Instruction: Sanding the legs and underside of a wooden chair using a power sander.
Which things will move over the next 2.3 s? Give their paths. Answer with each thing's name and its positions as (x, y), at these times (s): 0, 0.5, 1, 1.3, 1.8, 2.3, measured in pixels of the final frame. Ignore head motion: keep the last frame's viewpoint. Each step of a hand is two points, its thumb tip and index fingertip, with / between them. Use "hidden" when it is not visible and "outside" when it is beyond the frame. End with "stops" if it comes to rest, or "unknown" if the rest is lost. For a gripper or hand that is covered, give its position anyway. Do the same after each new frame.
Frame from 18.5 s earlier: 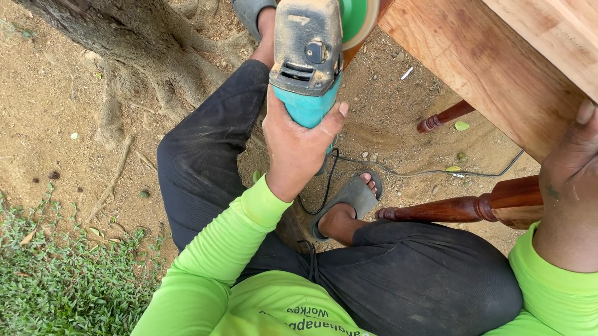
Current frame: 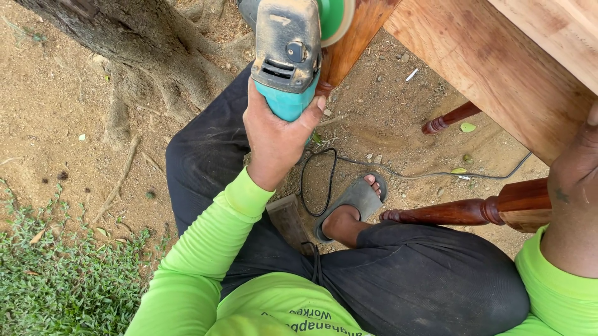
teal and grey power sander: (289, 52) (290, 52) (286, 47) (297, 52) (289, 44) (301, 50)
left hand: (323, 99)/(286, 63) (323, 99)/(290, 65) (323, 96)/(288, 62) (329, 100)/(286, 56) (328, 97)/(285, 60) (336, 102)/(279, 51)

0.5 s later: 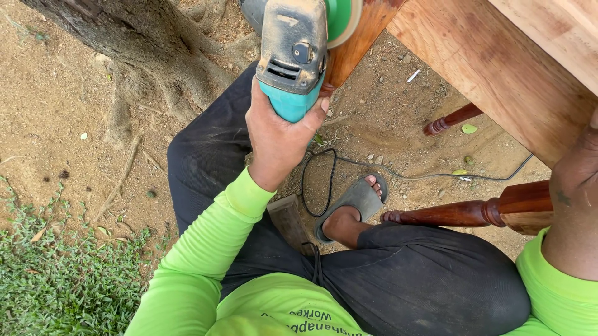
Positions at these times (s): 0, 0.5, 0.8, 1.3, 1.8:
teal and grey power sander: (293, 52) (290, 48) (301, 53) (293, 45) (305, 50)
left hand: (326, 100)/(294, 66) (326, 97)/(291, 63) (333, 101)/(289, 57) (331, 97)/(288, 61) (339, 103)/(283, 51)

